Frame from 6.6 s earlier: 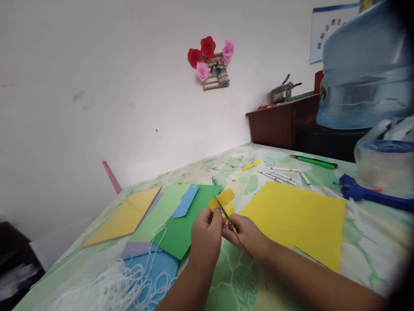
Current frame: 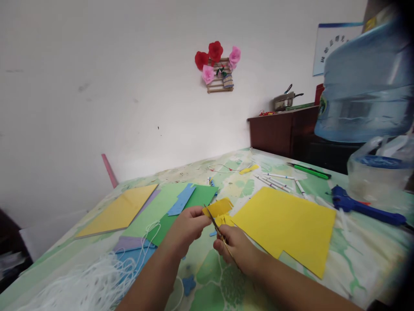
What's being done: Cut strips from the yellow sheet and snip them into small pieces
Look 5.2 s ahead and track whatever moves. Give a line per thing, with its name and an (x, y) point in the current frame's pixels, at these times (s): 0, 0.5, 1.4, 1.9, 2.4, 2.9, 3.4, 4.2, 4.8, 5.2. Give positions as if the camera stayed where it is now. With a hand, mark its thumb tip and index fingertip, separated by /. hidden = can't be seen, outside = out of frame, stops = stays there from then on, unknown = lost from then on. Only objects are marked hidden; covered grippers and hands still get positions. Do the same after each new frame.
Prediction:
gold-handled scissors: (220, 233) (221, 233) (222, 234) (223, 233) (223, 231) (222, 230) (222, 230) (237, 211) (236, 215) (230, 213)
fringed yellow strip: (218, 208) (219, 206) (218, 201) (219, 204) (221, 202) (221, 203) (221, 202) (230, 232) (224, 223) (222, 223)
left hand: (209, 222)/(208, 224) (211, 218)/(209, 227) (211, 209)/(209, 221) (213, 212)/(214, 223) (214, 212)/(214, 224) (212, 212)/(213, 223) (213, 212)/(210, 224) (221, 239)/(222, 244) (219, 225)/(219, 226) (220, 222)/(222, 225)
right hand: (210, 242)/(221, 245) (211, 240)/(221, 245) (213, 240)/(220, 245) (213, 235)/(221, 242) (213, 234)/(220, 241) (213, 237)/(222, 242) (214, 236)/(221, 241) (224, 221)/(230, 222) (222, 225)/(226, 225) (216, 221)/(219, 224)

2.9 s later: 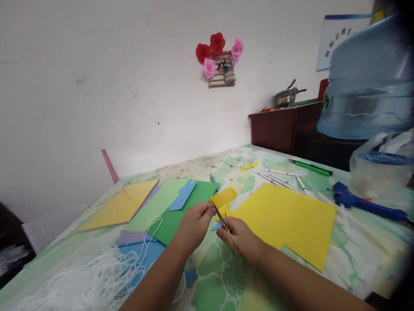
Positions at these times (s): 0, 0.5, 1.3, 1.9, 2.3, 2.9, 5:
gold-handled scissors: (224, 225) (224, 224) (238, 206) (238, 210) (232, 208) (230, 221) hidden
fringed yellow strip: (223, 198) (223, 197) (231, 226) (226, 218) (224, 218) (213, 225) (224, 215)
left hand: (214, 207)/(215, 217) (215, 207)/(212, 218) (223, 233)/(223, 238) (220, 220)/(221, 221) (222, 217)/(223, 220) (214, 215)/(212, 219) (304, 251)/(284, 224)
right hand: (215, 231)/(224, 236) (216, 230)/(223, 235) (226, 216)/(232, 217) (224, 220)/(227, 220) (218, 216)/(221, 219) (226, 228)/(232, 231) unknown

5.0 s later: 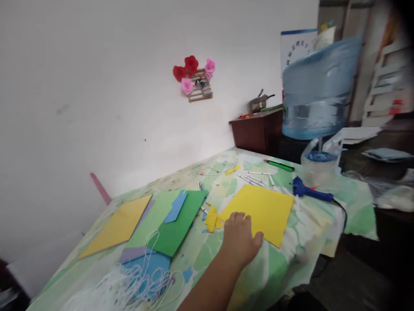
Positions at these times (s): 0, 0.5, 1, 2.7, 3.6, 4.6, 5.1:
gold-handled scissors: hidden hidden hidden (296, 254) (292, 237) (306, 285) outside
large yellow sheet: (257, 213) (254, 214) (256, 213) (253, 242) (251, 235) (262, 247) (258, 247)
left hand: (261, 238)/(251, 221) (301, 272)/(279, 233) (254, 243)/(248, 238) outside/(271, 309) (212, 229)/(210, 225) (285, 305)/outside (276, 295)/(269, 288)

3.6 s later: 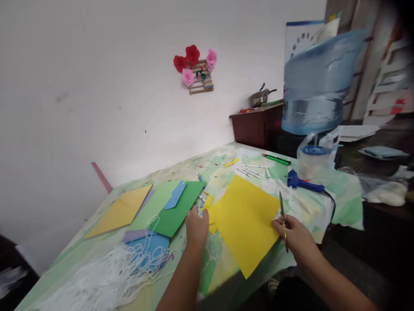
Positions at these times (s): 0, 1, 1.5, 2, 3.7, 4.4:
gold-handled scissors: (283, 220) (292, 260) (298, 286) hidden outside outside
large yellow sheet: (246, 221) (259, 235) (256, 233) (252, 236) (236, 251) (228, 269)
small yellow rectangle: hidden hidden hidden hidden (243, 299) outside
left hand: (210, 213)/(208, 210) (272, 276)/(282, 287) (265, 267)/(259, 263) (263, 270)/(257, 265) (245, 294)/(245, 294) outside

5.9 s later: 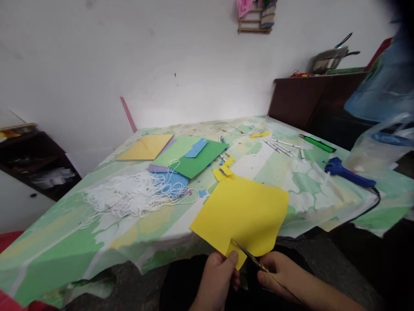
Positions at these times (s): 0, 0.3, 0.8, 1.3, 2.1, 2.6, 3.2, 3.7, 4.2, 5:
gold-handled scissors: (257, 263) (258, 263) (260, 266) (292, 249) (329, 234) (342, 161) (329, 156) (232, 180) (254, 206) (250, 216)
large yellow sheet: (241, 214) (241, 214) (241, 215) (246, 203) (257, 210) (305, 156) (298, 159) (306, 162) stops
small yellow rectangle: (236, 254) (235, 252) (237, 255) (229, 249) (215, 246) (204, 182) (209, 175) (220, 185) (227, 189) (242, 194)
left hand: (239, 247)/(235, 263) (236, 244)/(233, 258) (240, 247)/(237, 261) (231, 244)/(232, 256) (219, 242)/(218, 244) (204, 182)/(205, 184) (211, 177)/(212, 178) (223, 188)/(225, 190) (226, 180)/(224, 179) (241, 186)/(239, 184)
right hand: (258, 274)/(261, 290) (259, 275)/(261, 292) (256, 282)/(258, 291) (286, 249)/(279, 262) (295, 228)/(299, 235) (329, 164)/(339, 171) (311, 157)/(316, 165) (223, 186)/(228, 185) (242, 208)/(250, 213) (242, 219)/(249, 228)

